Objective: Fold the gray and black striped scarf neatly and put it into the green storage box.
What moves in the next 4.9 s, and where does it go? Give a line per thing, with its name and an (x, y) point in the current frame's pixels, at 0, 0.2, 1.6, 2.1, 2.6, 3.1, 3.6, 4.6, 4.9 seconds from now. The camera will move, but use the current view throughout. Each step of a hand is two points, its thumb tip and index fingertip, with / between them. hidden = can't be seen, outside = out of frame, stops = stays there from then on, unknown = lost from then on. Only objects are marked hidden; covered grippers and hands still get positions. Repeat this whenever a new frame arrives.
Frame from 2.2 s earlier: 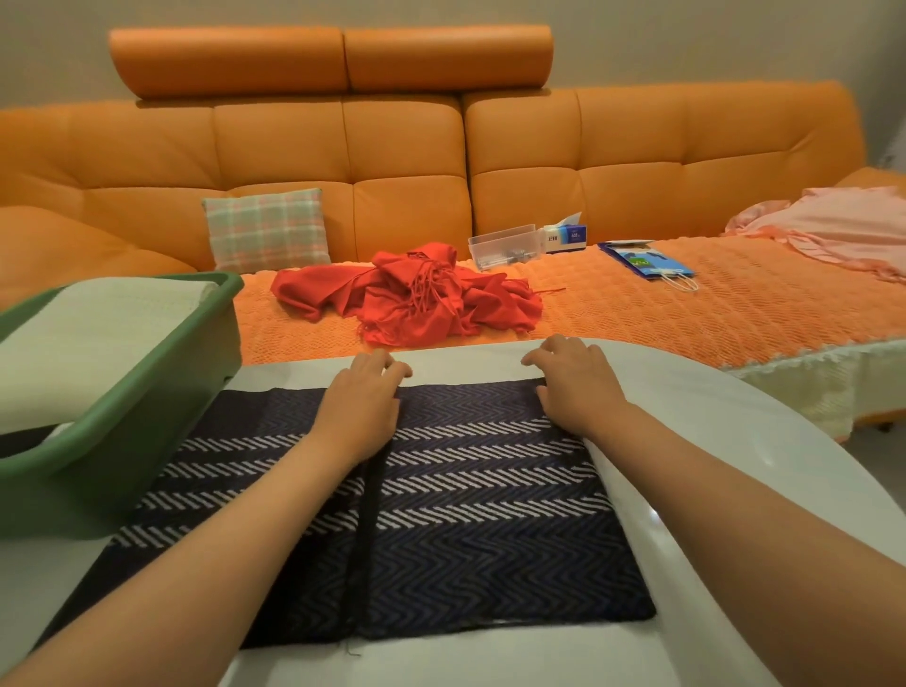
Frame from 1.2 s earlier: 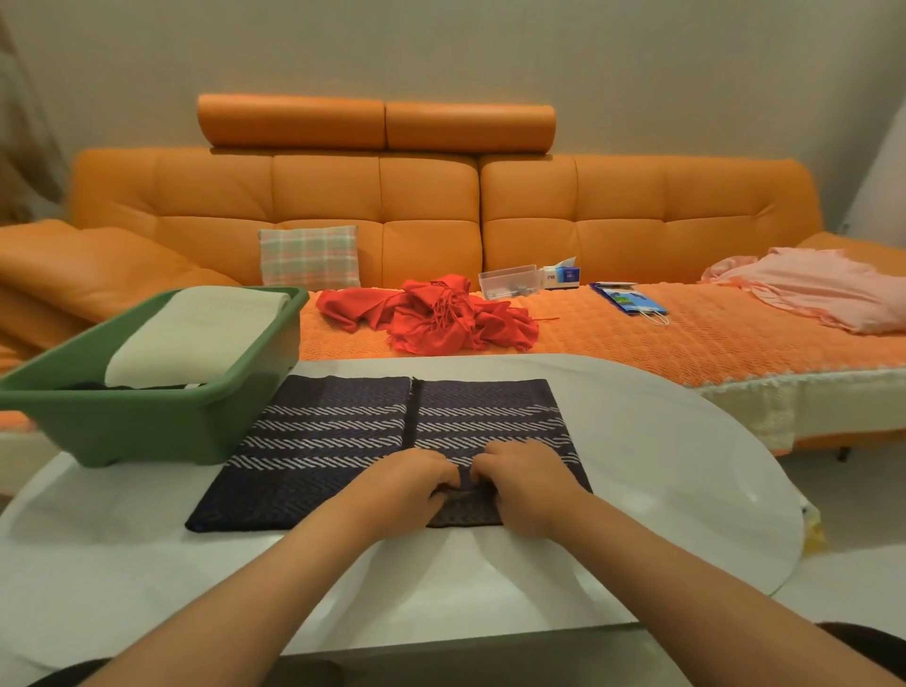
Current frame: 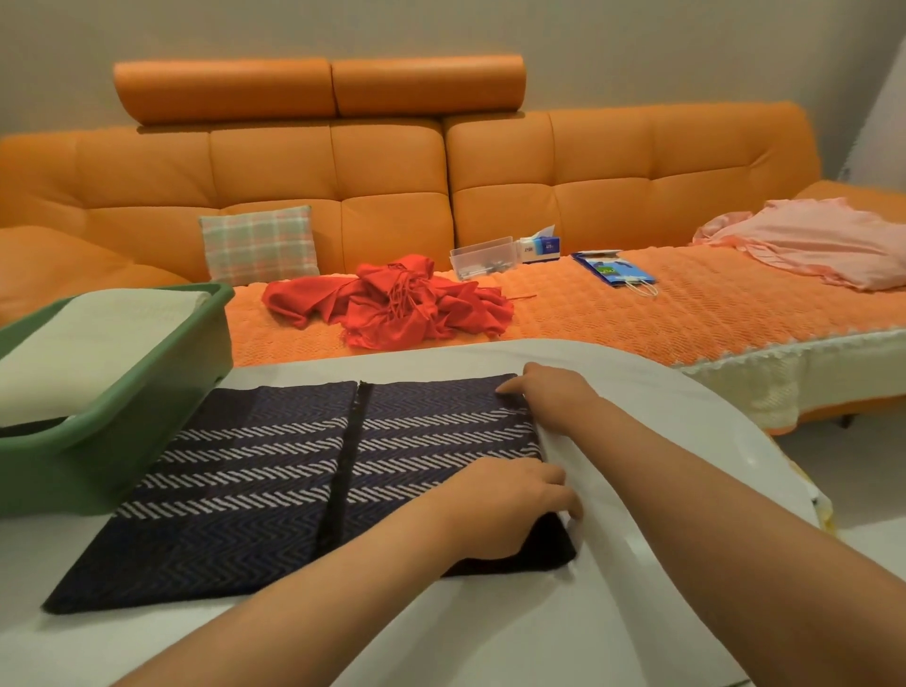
gray and black striped scarf: (343, 467) (332, 473) (280, 481) (312, 482) (305, 476) (300, 478) (340, 480) (305, 485) (291, 488)
left hand: (536, 505)/(578, 503) (502, 500)/(525, 510) (214, 514)/(233, 521) (231, 476)/(248, 481) (235, 514)/(209, 533) (221, 488)/(207, 501) (248, 410)/(257, 390) (269, 548)/(279, 476) (249, 603)/(283, 521)
right hand: (531, 389)/(496, 384) (514, 382)/(491, 391) (292, 474)/(300, 432) (324, 483)/(299, 458) (232, 586)/(223, 518) (223, 580)/(226, 552) (356, 412)/(350, 389) (343, 507)/(335, 459) (361, 577)/(334, 500)

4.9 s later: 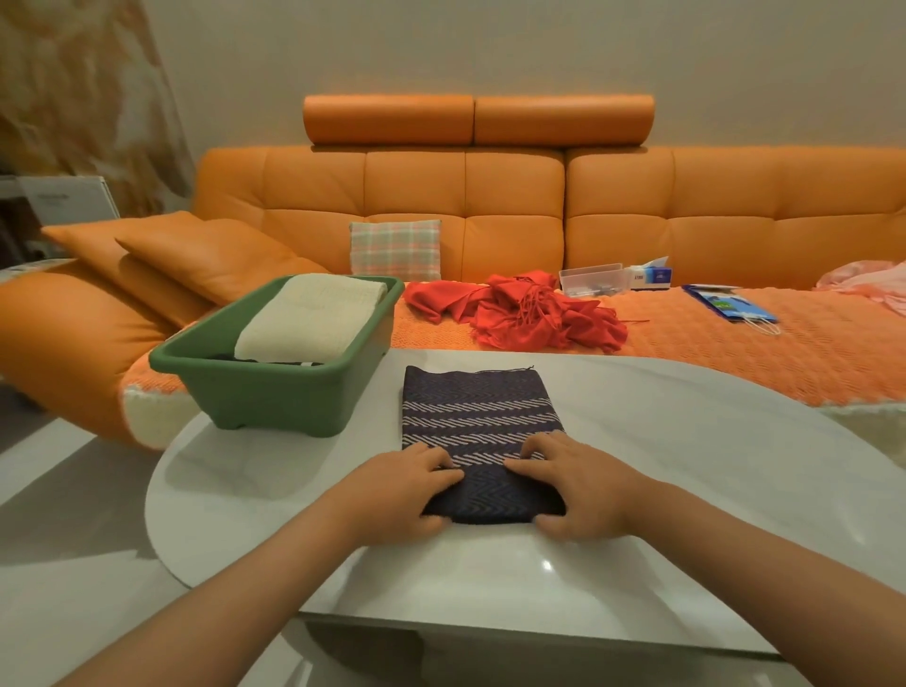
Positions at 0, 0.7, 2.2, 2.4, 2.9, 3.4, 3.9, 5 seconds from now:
gray and black striped scarf: (481, 436) (493, 439) (518, 431) (515, 426) (513, 429) (498, 430) (506, 426) (267, 352)
left hand: (452, 513)/(471, 461) (446, 425)/(437, 400) (458, 419)/(452, 410) (458, 395)/(442, 391) (513, 421)/(511, 397) (457, 411)/(456, 387) (455, 436)/(477, 407) (171, 338)/(234, 314)
right hand: (532, 515)/(505, 455) (564, 427)/(552, 422) (589, 422)/(579, 413) (579, 400)/(580, 380) (524, 410)/(513, 391) (549, 404)/(550, 391) (558, 443)/(533, 397) (320, 344)/(298, 329)

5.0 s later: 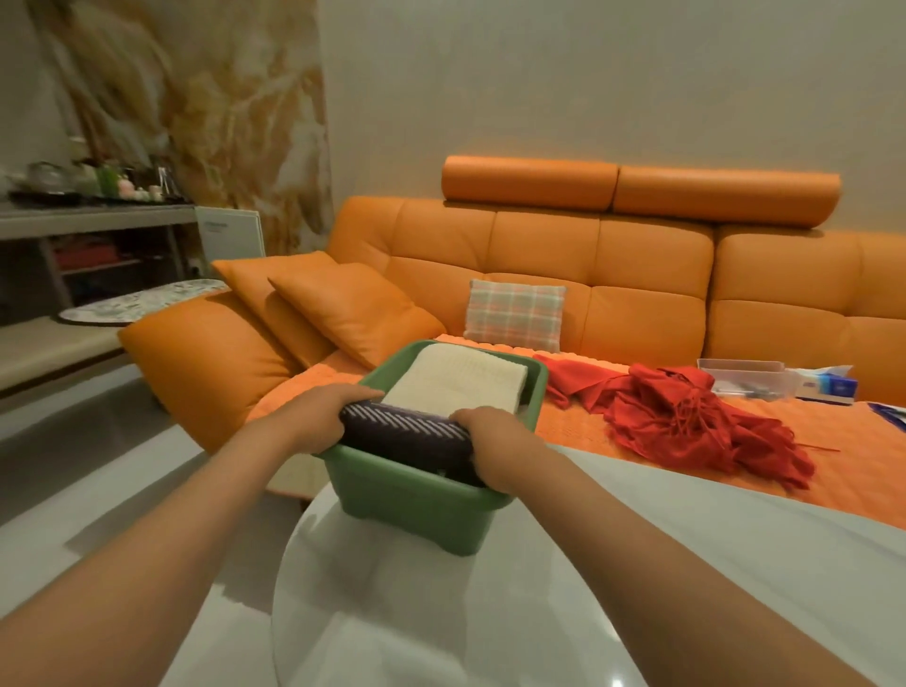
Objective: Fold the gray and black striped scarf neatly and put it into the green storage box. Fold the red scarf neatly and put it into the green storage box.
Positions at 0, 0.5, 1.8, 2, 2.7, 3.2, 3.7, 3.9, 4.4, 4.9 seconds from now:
red fringed scarf: (697, 424) (697, 424) (697, 424) (697, 424) (687, 426) (683, 423) (705, 421) (712, 448) (689, 528) (675, 507)
left hand: (324, 414)/(384, 393) (359, 427)/(364, 422) (436, 401)/(434, 380) (546, 370)/(548, 359) (677, 401)/(683, 381) (678, 379)/(686, 380) (685, 373)/(690, 386) (697, 420)/(697, 435) (615, 561)/(631, 570) (635, 569)/(661, 571)
right hand: (473, 447)/(449, 423) (430, 468)/(431, 447) (478, 391)/(478, 380) (594, 392)/(587, 382) (694, 402)/(714, 373) (692, 385)/(693, 387) (713, 402)/(712, 410) (718, 438)/(705, 442) (743, 568)/(718, 565) (703, 558)/(694, 560)

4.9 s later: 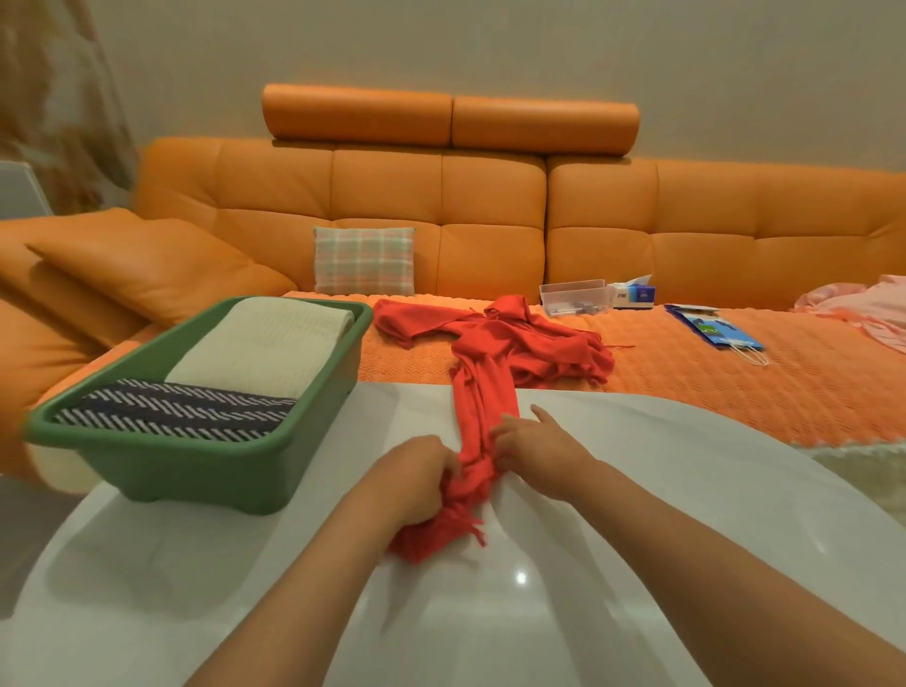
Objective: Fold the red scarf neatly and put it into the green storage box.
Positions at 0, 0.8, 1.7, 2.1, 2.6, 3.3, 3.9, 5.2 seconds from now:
red fringed scarf: (484, 418) (492, 488) (504, 511) (495, 485) (516, 465) (549, 476) (526, 511) (509, 489)
left hand: (432, 480)/(458, 476) (431, 519)/(426, 502) (432, 483)/(437, 481) (407, 415)/(407, 422) (459, 509)/(447, 498) (403, 539)/(404, 538) (419, 550)/(403, 564) (487, 531)/(481, 473)
right hand: (500, 456)/(496, 460) (537, 497)/(494, 460) (541, 472)/(507, 464) (547, 387)/(542, 374) (492, 544)/(481, 509) (493, 524)/(477, 520) (521, 576)/(521, 588) (567, 457)/(551, 412)

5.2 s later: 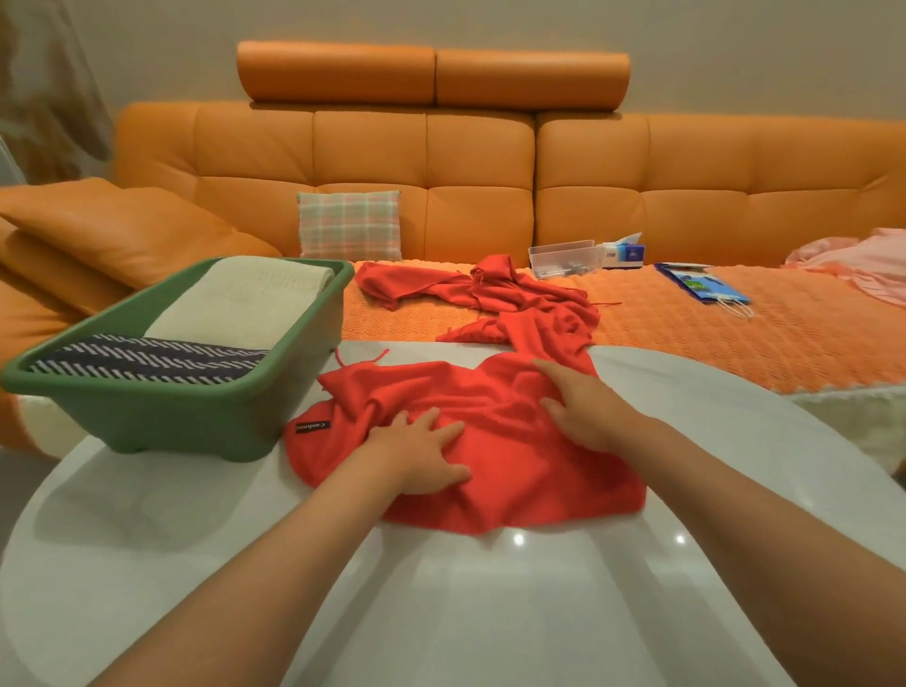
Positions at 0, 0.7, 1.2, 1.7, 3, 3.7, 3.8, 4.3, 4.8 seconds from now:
red fringed scarf: (488, 432) (565, 438) (555, 452) (541, 451) (534, 474) (554, 474) (548, 475) (551, 481) (604, 494)
left hand: (467, 470)/(462, 419) (601, 547)/(614, 469) (546, 437)/(524, 383) (421, 409)/(437, 402) (291, 493)/(292, 461) (335, 450)/(333, 443) (283, 459)/(285, 448) (348, 421)/(347, 411) (498, 445)/(523, 440)
right hand: (545, 399)/(530, 358) (686, 426)/(694, 412) (583, 435)/(579, 392) (531, 411)/(517, 375) (350, 515)/(350, 445) (418, 475)/(424, 422) (369, 485)/(370, 431) (395, 471)/(382, 411) (592, 478)/(517, 412)

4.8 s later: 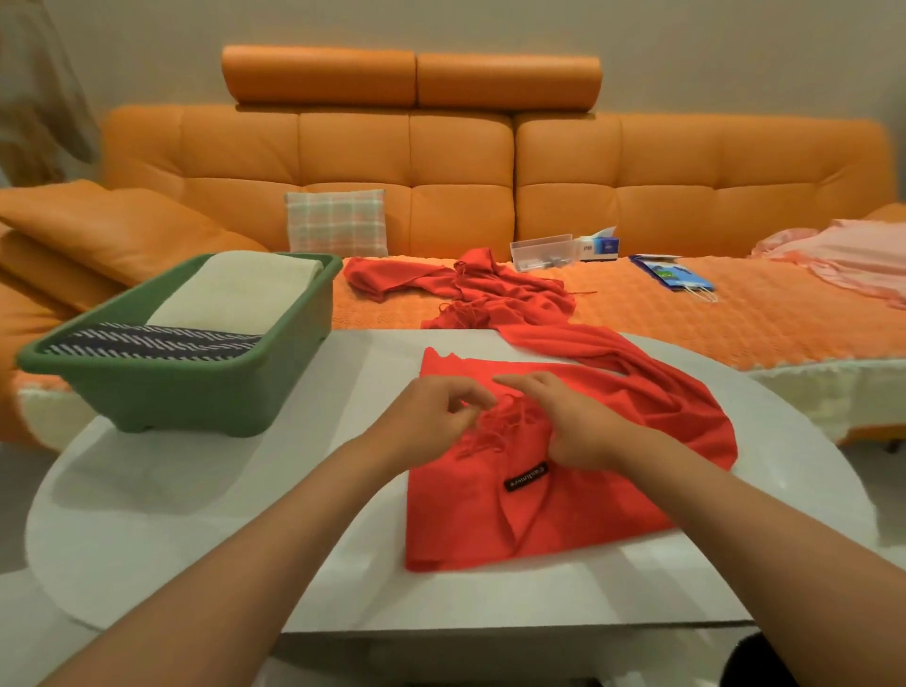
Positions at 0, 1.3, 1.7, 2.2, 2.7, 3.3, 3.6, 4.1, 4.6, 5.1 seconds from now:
red fringed scarf: (566, 446) (556, 446) (558, 451) (563, 446) (560, 435) (488, 415) (487, 414) (497, 388) (495, 389) (483, 387)
left hand: (474, 409)/(496, 404) (451, 395)/(439, 385) (464, 392)/(466, 386) (461, 356)/(448, 347) (436, 344)/(444, 337) (391, 339)/(385, 343) (395, 337)/(399, 325) (412, 396)/(409, 381) (386, 493)/(389, 443) (312, 461)/(338, 467)
right hand: (559, 439)/(493, 383) (550, 366)/(543, 366) (561, 368)/(575, 375) (528, 381)/(537, 373) (559, 362)/(553, 367) (491, 314)/(476, 308) (476, 315)/(464, 307) (473, 389)/(432, 375) (513, 455)/(506, 441) (477, 454)/(477, 454)

